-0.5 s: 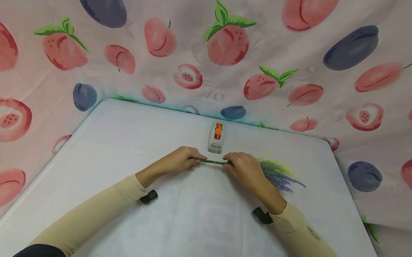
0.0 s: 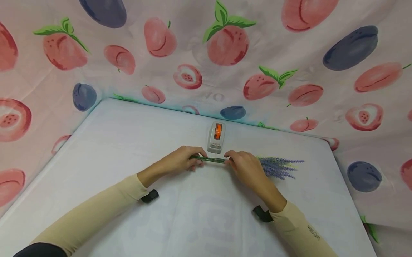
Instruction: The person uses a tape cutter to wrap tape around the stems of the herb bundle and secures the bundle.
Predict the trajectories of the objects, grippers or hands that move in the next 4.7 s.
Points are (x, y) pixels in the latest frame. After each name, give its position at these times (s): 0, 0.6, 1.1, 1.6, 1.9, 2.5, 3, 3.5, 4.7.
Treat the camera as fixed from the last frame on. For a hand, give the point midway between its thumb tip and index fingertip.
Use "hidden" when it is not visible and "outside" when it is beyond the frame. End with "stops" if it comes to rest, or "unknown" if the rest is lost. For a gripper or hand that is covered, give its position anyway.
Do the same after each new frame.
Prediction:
purple and green herb bundle: (268, 167) (267, 165) (268, 165) (268, 164) (267, 164) (267, 165) (267, 165) (266, 162) (267, 159)
left hand: (205, 162) (204, 160) (204, 157) (205, 156) (205, 156) (204, 154) (205, 154) (204, 153) (204, 149)
right hand: (226, 160) (226, 162) (227, 161) (228, 159) (228, 157) (226, 158) (227, 157) (227, 157) (227, 151)

